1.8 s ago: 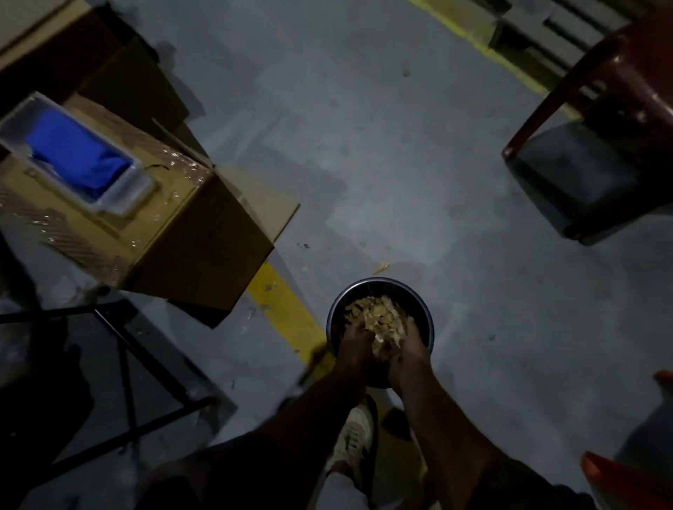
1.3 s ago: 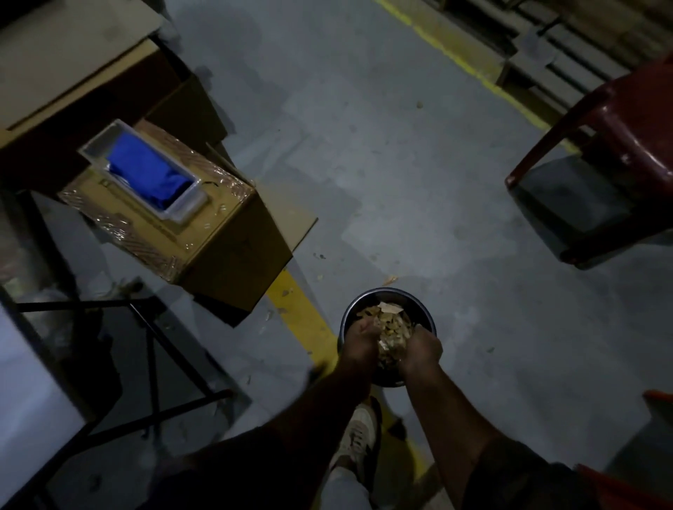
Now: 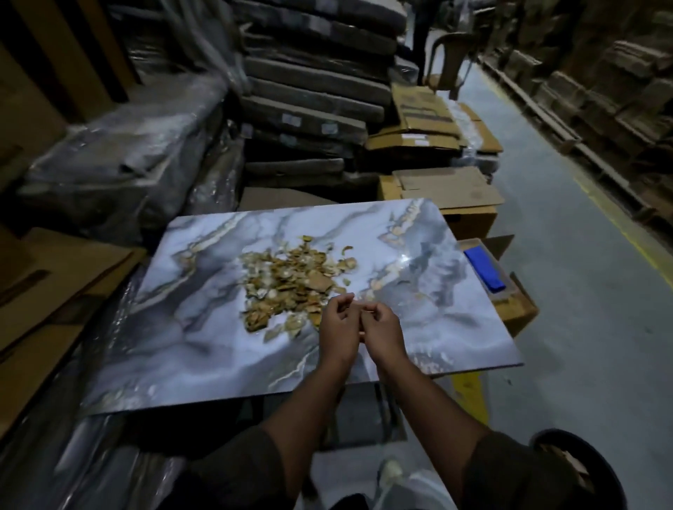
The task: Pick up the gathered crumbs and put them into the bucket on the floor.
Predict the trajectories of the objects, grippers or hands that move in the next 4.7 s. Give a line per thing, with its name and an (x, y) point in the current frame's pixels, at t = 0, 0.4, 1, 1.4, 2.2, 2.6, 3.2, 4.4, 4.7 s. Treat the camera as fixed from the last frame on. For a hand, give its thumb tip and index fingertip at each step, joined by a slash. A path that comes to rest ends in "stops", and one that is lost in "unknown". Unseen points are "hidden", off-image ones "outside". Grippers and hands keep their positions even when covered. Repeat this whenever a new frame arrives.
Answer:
handful of brown crumbs: (298, 292) (298, 292) (288, 289) (290, 284) (286, 288) (291, 274) (290, 270) (300, 280) (299, 279)
left hand: (352, 300)/(352, 294) (280, 294)/(276, 288) (278, 312)/(248, 294) (284, 311)/(272, 295) (278, 293)/(277, 290) (280, 246)/(279, 246) unknown
right hand: (364, 307)/(356, 311) (302, 292)/(303, 290) (290, 307)/(299, 274) (304, 298)/(297, 282) (287, 313)/(286, 297) (285, 288)/(287, 273) (286, 251)/(283, 250) (304, 269)/(304, 262) (315, 279)/(316, 264)

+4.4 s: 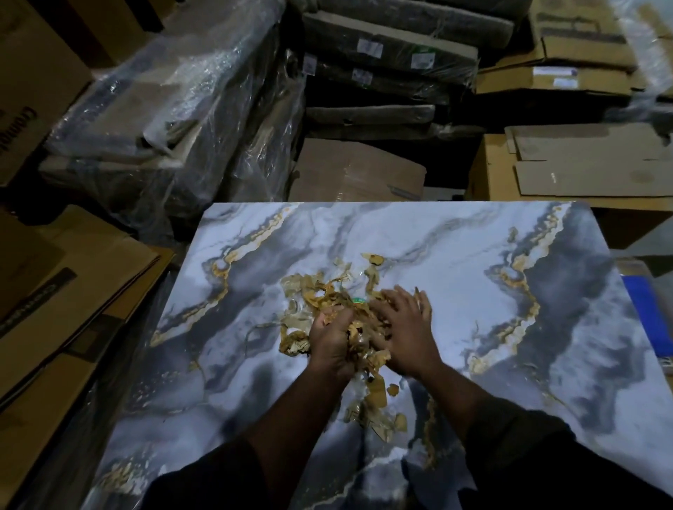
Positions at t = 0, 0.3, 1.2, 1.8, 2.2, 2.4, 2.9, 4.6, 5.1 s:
handful of brown crumbs: (361, 331) (359, 333) (346, 321) (377, 326) (421, 359) (482, 420) outside outside hidden
left hand: (356, 313)/(351, 309) (348, 317)/(341, 315) (337, 311)/(331, 310) (368, 306)/(363, 306) (409, 337)/(408, 338) (466, 389)/(467, 390) outside outside outside
right hand: (367, 324)/(369, 306) (382, 344)/(386, 317) (364, 324)/(366, 312) (382, 311)/(377, 319) (432, 352)/(422, 351) (499, 415)/(488, 412) outside outside outside

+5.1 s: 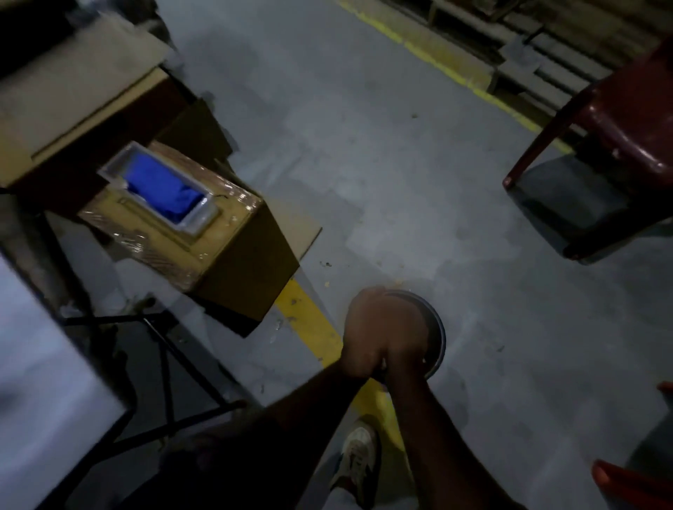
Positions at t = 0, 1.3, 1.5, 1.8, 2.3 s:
left hand: (385, 299)/(384, 291) outside outside outside outside
right hand: (394, 306)/(387, 306) outside outside outside outside

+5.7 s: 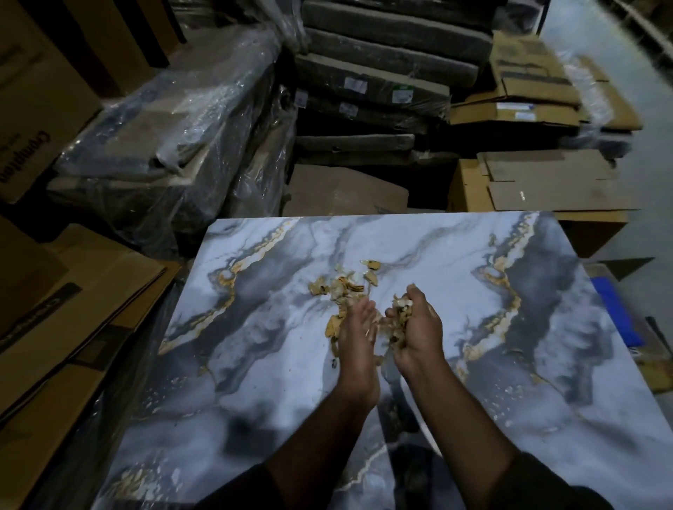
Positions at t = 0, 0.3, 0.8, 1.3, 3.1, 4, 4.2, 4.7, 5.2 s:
handful of brown crumbs: (399, 321) (405, 327) (452, 391) outside outside stops
left hand: (358, 296)/(374, 301) (382, 311)/(406, 305) (462, 378)/(480, 377) outside outside outside outside (368, 435)/(375, 425) (338, 412)/(311, 387)
right hand: (404, 288)/(398, 301) (422, 293)/(404, 303) (481, 382)/(446, 388) outside outside outside outside (409, 439)/(394, 409) (364, 353)/(359, 340)

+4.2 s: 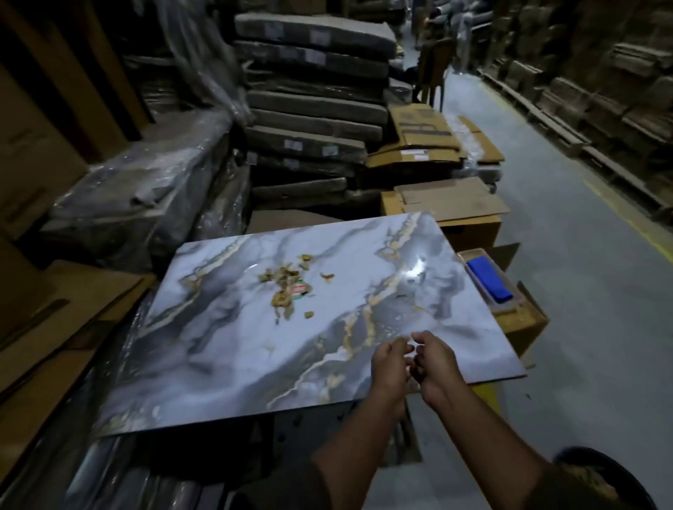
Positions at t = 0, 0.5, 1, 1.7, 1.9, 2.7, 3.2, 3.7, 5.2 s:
small bunch of brown crumbs: (287, 287) (287, 287) (287, 287) (287, 287) (290, 286) (300, 285) (294, 289) (294, 299) (282, 294)
left hand: (404, 341)/(414, 346) (289, 331)/(295, 329) (279, 348)/(259, 337) (280, 308)/(278, 300) (275, 296)/(269, 294) (300, 280)/(292, 272) (272, 283)/(265, 280) (260, 295)/(257, 273) (266, 265)/(277, 265)
right hand: (412, 341)/(413, 348) (321, 340)/(311, 325) (297, 307)/(293, 299) (331, 286)/(338, 274) (314, 280)/(317, 277) (335, 290)/(336, 278) (304, 271)/(304, 264) (285, 265)/(283, 267) (268, 289)/(268, 291)

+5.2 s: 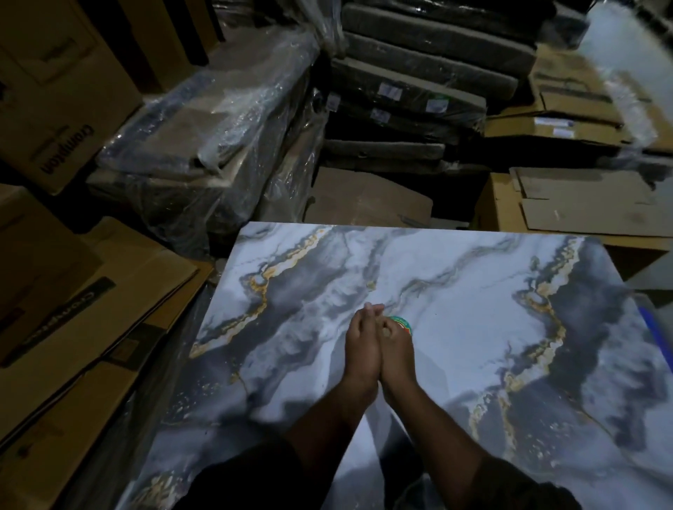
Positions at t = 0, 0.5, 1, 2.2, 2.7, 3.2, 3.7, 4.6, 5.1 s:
small bunch of brown crumbs: (379, 342) (372, 349) (334, 368) (302, 379) (288, 387) (292, 387) (296, 386) (321, 376) (311, 375)
left hand: (371, 310)/(385, 310) (377, 328)/(382, 328) (332, 327)/(350, 352) (299, 340)/(296, 363) (283, 348)/(283, 373) (288, 346)/(290, 368) (294, 347)/(298, 367) (311, 342)/(335, 358) (311, 328)/(332, 350)

